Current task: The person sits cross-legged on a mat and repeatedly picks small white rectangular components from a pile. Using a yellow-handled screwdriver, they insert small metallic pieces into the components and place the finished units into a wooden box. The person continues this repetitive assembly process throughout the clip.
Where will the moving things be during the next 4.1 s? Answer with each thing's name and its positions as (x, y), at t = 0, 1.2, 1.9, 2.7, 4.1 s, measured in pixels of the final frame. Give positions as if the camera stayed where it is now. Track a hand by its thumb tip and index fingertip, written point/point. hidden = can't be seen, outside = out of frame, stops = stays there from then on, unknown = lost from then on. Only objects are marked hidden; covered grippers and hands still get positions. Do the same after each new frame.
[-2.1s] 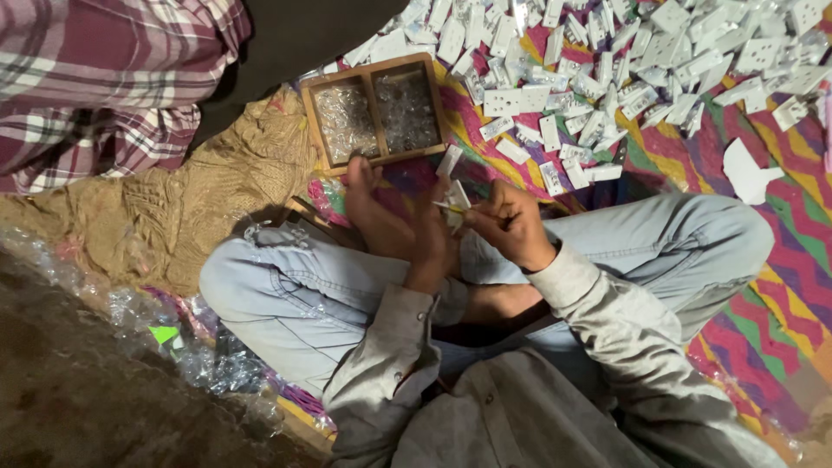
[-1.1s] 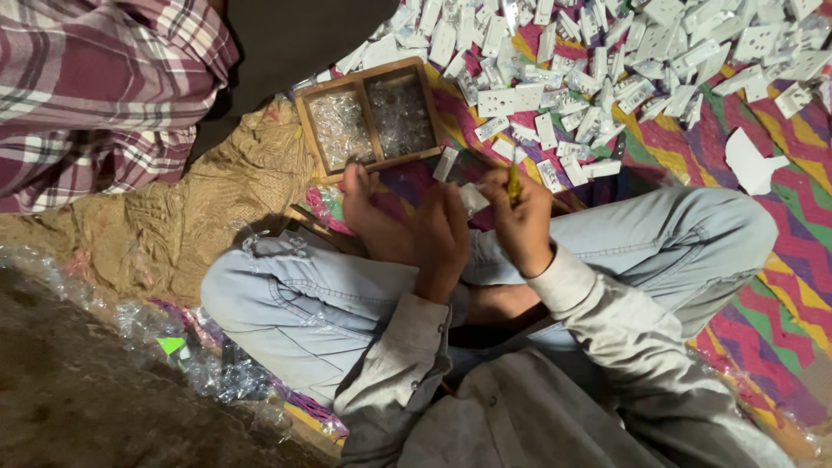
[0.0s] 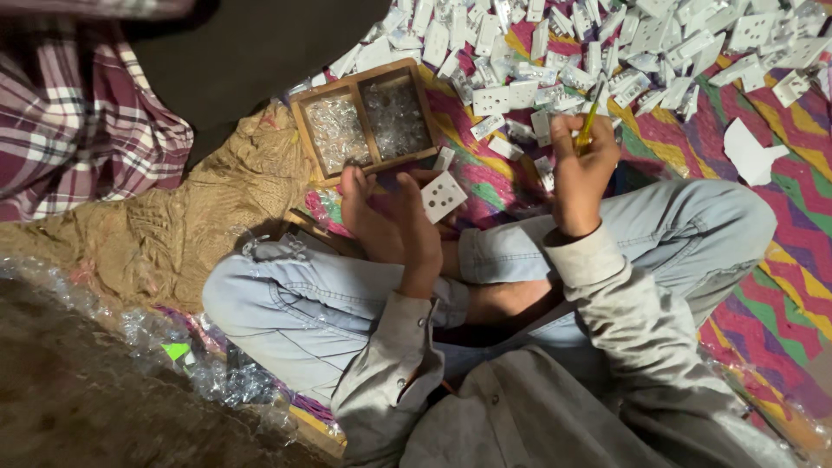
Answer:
yellow-handled screwdriver: (589, 122) (504, 160) (506, 165) (538, 149) (441, 212)
white plastic socket: (442, 196) (457, 192) (452, 211) (459, 207) (414, 206)
left hand: (394, 179)/(420, 173) (451, 179)/(447, 174) (430, 169)/(458, 191) (442, 173)/(470, 178) (360, 186)/(389, 178)
right hand: (558, 119)/(562, 131) (494, 167)/(492, 171) (481, 181)/(488, 184) (509, 158)/(513, 163) (420, 224)/(422, 194)

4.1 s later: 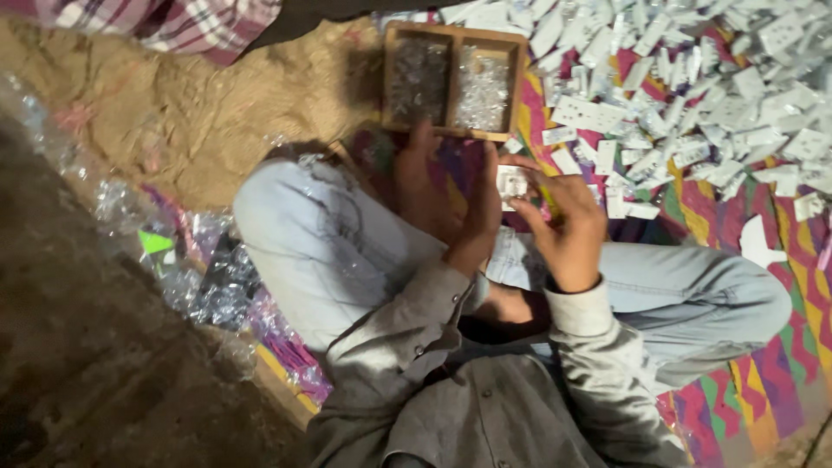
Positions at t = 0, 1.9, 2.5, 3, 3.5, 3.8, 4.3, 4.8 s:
yellow-handled screwdriver: (547, 199) hidden hidden (653, 122) (553, 222) (595, 179) (559, 199) (566, 209)
white plastic socket: (606, 120) (606, 120) (606, 120) (611, 122) (515, 163) (513, 155) (508, 166) (521, 180)
left hand: (462, 142)/(489, 145) (524, 150)/(555, 164) (547, 163)/(557, 185) (540, 167)/(550, 180) (533, 160)/(543, 149) (522, 139)/(534, 136) (456, 122)/(494, 130) (465, 121)/(500, 132)
right hand: (517, 203)/(535, 174) outside (654, 155)/(677, 122) (639, 133)/(654, 117) (550, 220)/(555, 205) (584, 199)/(581, 167) (559, 218)/(562, 185) (551, 203)/(573, 207)

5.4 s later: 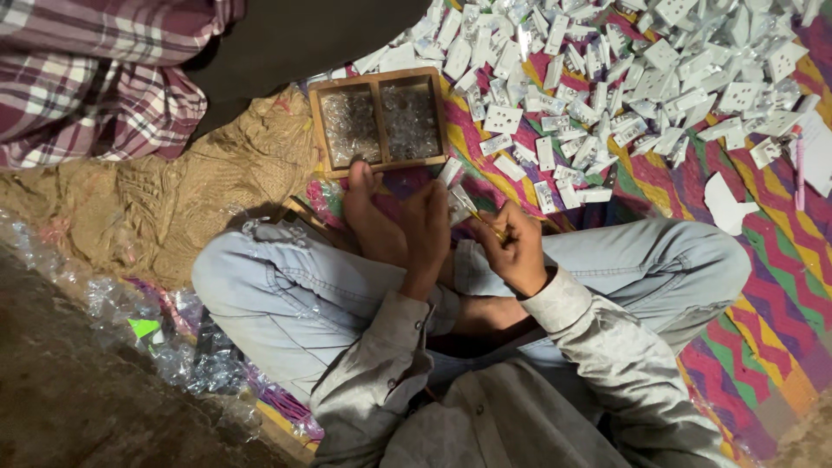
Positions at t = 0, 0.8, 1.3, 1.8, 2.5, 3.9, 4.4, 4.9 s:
yellow-handled screwdriver: (489, 226) (515, 196) (519, 211) (531, 190) (542, 191) (580, 179) (608, 180) (562, 207)
white plastic socket: (460, 204) (462, 211) (478, 205) (481, 197) (470, 212) (484, 220) (489, 216) (475, 218)
clear plastic wrapper: hidden hidden hidden (489, 198) (502, 194) (533, 191) (552, 205) (526, 239)
left hand: (438, 186)/(445, 207) (445, 189)/(450, 211) (463, 190)/(464, 205) (462, 180)/(473, 182) (446, 175)/(464, 186) (479, 189)/(475, 207) (480, 190)/(495, 199) (458, 181)/(467, 184)
right hand: (475, 222)/(500, 235) (492, 210)/(503, 199) (494, 200)/(496, 201) (504, 195)/(501, 196) (510, 186)/(507, 189) (555, 173)/(555, 177) (574, 196)/(579, 197) (540, 232)/(542, 232)

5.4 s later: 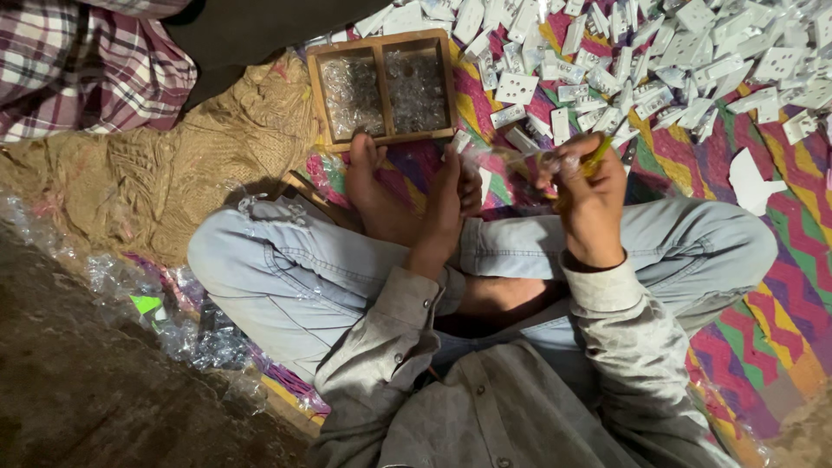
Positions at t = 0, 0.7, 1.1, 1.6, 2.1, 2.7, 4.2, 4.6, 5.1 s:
yellow-handled screwdriver: (599, 153) (629, 143) (625, 159) hidden hidden (559, 189) hidden (564, 105) (538, 84)
white plastic socket: (481, 185) (480, 189) (479, 193) (474, 182) (484, 179) (525, 167) hidden hidden hidden
clear plastic wrapper: (543, 164) (575, 156) (575, 154) (47, 407) hidden hidden hidden hidden hidden
left hand: (448, 147)/(466, 175) (376, 146)/(394, 144) (495, 176)/(484, 171) (484, 187)/(462, 155) (483, 187)/(477, 163) (523, 193)/(510, 171) (504, 185)/(493, 175) (505, 177)/(494, 169) (506, 176)/(496, 172)
right hand: (569, 154)/(568, 157) (604, 135)/(601, 140) (608, 138)/(612, 141) outside/(245, 456) (483, 236)/(470, 235) (529, 184)/(545, 159) unknown

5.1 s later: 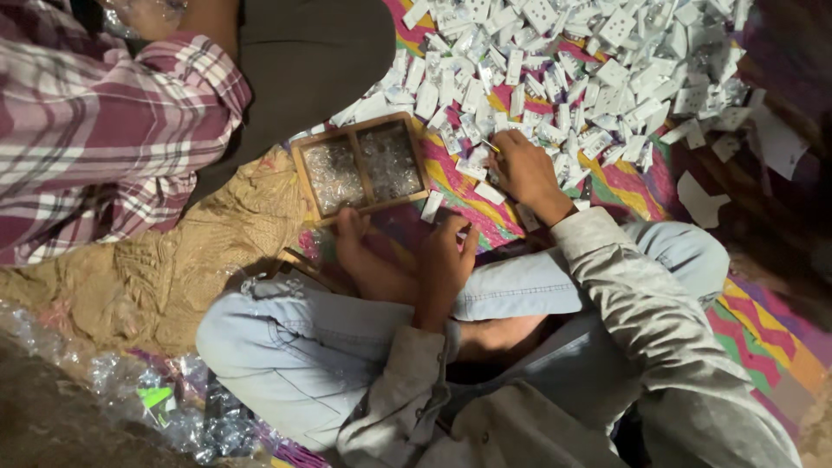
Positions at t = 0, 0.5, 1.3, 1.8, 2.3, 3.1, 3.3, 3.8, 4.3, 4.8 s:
yellow-handled screwdriver: (491, 147) (476, 172) (444, 224) (445, 229) (456, 238) (480, 225) (480, 233) (498, 227) (472, 230) (459, 230)
white plastic socket: (478, 156) (465, 166) (415, 215) (423, 223) (435, 229) (444, 233) (454, 236) (457, 233) (434, 231) (440, 233)
left hand: (478, 227)/(468, 224) (451, 214)/(462, 205) (382, 213)/(386, 206) (371, 215)/(384, 215) (344, 213)/(359, 219) (361, 213)/(386, 215) (436, 215)/(442, 223) (464, 223)/(451, 226) (448, 222)/(430, 209) (458, 231)/(431, 215)
right hand: (483, 164)/(493, 147) (480, 178)/(484, 162) (467, 241)/(452, 215) (461, 247)/(449, 226) (454, 239)/(466, 245) (456, 241)/(464, 220) (459, 237)/(455, 215) (476, 221)/(476, 220) (462, 231)/(457, 217) (466, 238)/(461, 224)

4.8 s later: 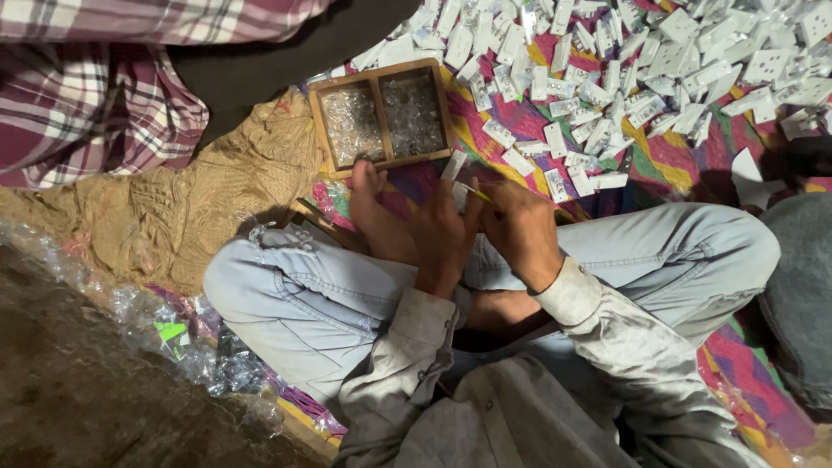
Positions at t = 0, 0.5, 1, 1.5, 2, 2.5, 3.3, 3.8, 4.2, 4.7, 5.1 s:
yellow-handled screwdriver: (478, 195) (510, 183) (503, 188) (523, 170) (519, 174) (514, 181) (591, 137) (527, 177) (499, 192) (527, 174) (542, 169)
white plastic socket: (459, 196) (469, 197) (460, 192) (476, 191) (475, 196) (474, 179) (457, 199) (459, 181) (465, 178) (478, 184) (473, 193)
left hand: (478, 195)/(450, 176) (472, 182)/(466, 172) (441, 174)/(439, 169) (492, 180)/(473, 187) (501, 186)/(474, 194) (466, 172)/(474, 169) (406, 175)/(418, 168) (411, 161)/(407, 145) (442, 173)/(459, 153) (463, 171)/(468, 165) (459, 174)/(472, 169)
right hand: (485, 205)/(481, 188) (501, 195)/(496, 188) (482, 194)/(485, 180) (500, 185)/(499, 185) (501, 188)/(499, 189) (492, 192)/(492, 190) (569, 145)/(571, 146) (498, 185)/(500, 168) (483, 189)/(481, 183) (505, 179)/(507, 181) (514, 167)/(514, 173)

